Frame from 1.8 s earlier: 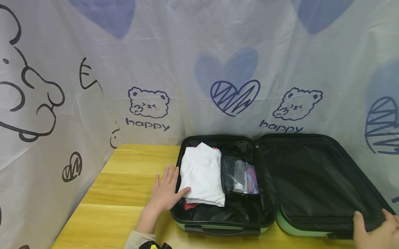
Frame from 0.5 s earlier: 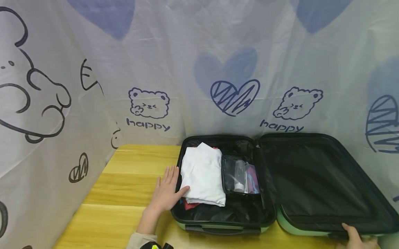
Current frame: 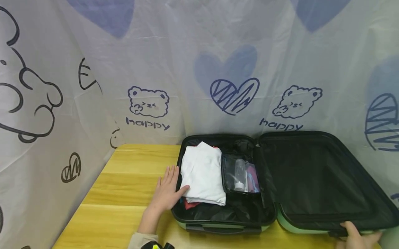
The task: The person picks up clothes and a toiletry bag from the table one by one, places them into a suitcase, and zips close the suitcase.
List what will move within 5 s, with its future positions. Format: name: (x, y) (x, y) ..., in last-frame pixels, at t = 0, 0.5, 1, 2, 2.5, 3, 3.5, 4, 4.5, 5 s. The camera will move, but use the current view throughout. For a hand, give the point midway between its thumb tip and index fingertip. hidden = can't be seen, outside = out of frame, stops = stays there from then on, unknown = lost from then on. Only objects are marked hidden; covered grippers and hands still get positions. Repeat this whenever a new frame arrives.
mint green hard-shell suitcase: (272, 183) (273, 180) (275, 177) (275, 170) (273, 166) (260, 165) (248, 162) (238, 167) (235, 169) (230, 170)
right hand: (353, 219) (362, 216) (371, 207) (349, 187) (326, 181) (293, 179) (279, 176) (250, 190) (230, 194) (214, 198)

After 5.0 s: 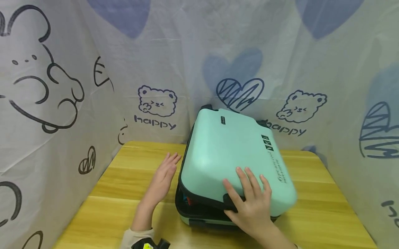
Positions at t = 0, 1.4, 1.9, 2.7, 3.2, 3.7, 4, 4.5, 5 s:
mint green hard-shell suitcase: (235, 168) (229, 172) stops
left hand: (178, 158) (188, 169) unknown
right hand: (221, 192) (209, 199) (235, 182) (268, 190) (276, 180) (272, 183) (272, 186) (272, 190) (272, 189)

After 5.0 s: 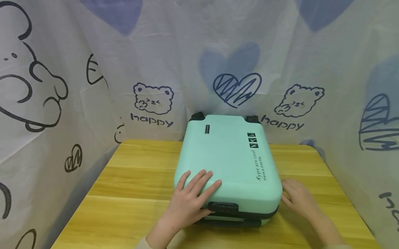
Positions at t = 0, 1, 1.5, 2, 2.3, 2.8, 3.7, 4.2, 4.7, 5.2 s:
right hand: (271, 185) (277, 201) (272, 216) (271, 219) (269, 216) (272, 219) (259, 223) (251, 222) (246, 221) (232, 222)

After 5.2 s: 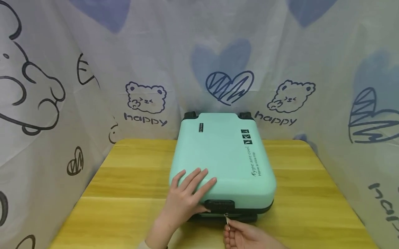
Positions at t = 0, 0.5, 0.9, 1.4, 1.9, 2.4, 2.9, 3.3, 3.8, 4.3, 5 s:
left hand: (210, 192) (209, 194) (210, 194) (199, 196) (188, 208) (202, 217) (212, 216) (218, 213) (221, 214) (220, 212) (213, 213)
right hand: (226, 218) (223, 219) (218, 218) (218, 221) (232, 213) (241, 191) (222, 189) (222, 189) (222, 190) (218, 195) (220, 193)

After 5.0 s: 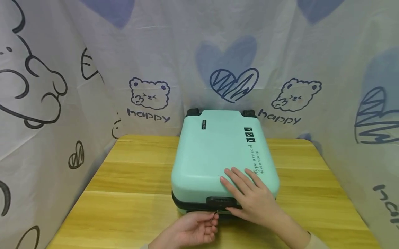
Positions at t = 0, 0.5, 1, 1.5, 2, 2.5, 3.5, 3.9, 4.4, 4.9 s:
left hand: (214, 211) (201, 210) (190, 208) (168, 202) (170, 200) (168, 200) (169, 182) (168, 180) (168, 172) (169, 171)
right hand: (222, 191) (221, 189) (220, 189) (219, 191) (212, 192) (210, 191) (217, 195) (214, 195) stops

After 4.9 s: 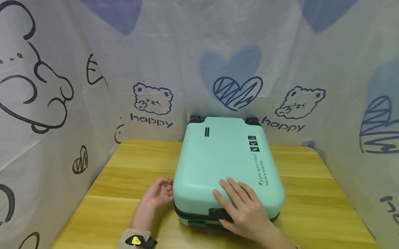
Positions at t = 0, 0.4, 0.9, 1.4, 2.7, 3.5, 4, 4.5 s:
mint green hard-shell suitcase: (228, 173) (227, 173) (227, 172) (227, 173) (239, 181) (241, 183) (238, 185) (235, 182)
left hand: (171, 177) (173, 170) (175, 173) (176, 174) (192, 141) (194, 140) (189, 145) (185, 149)

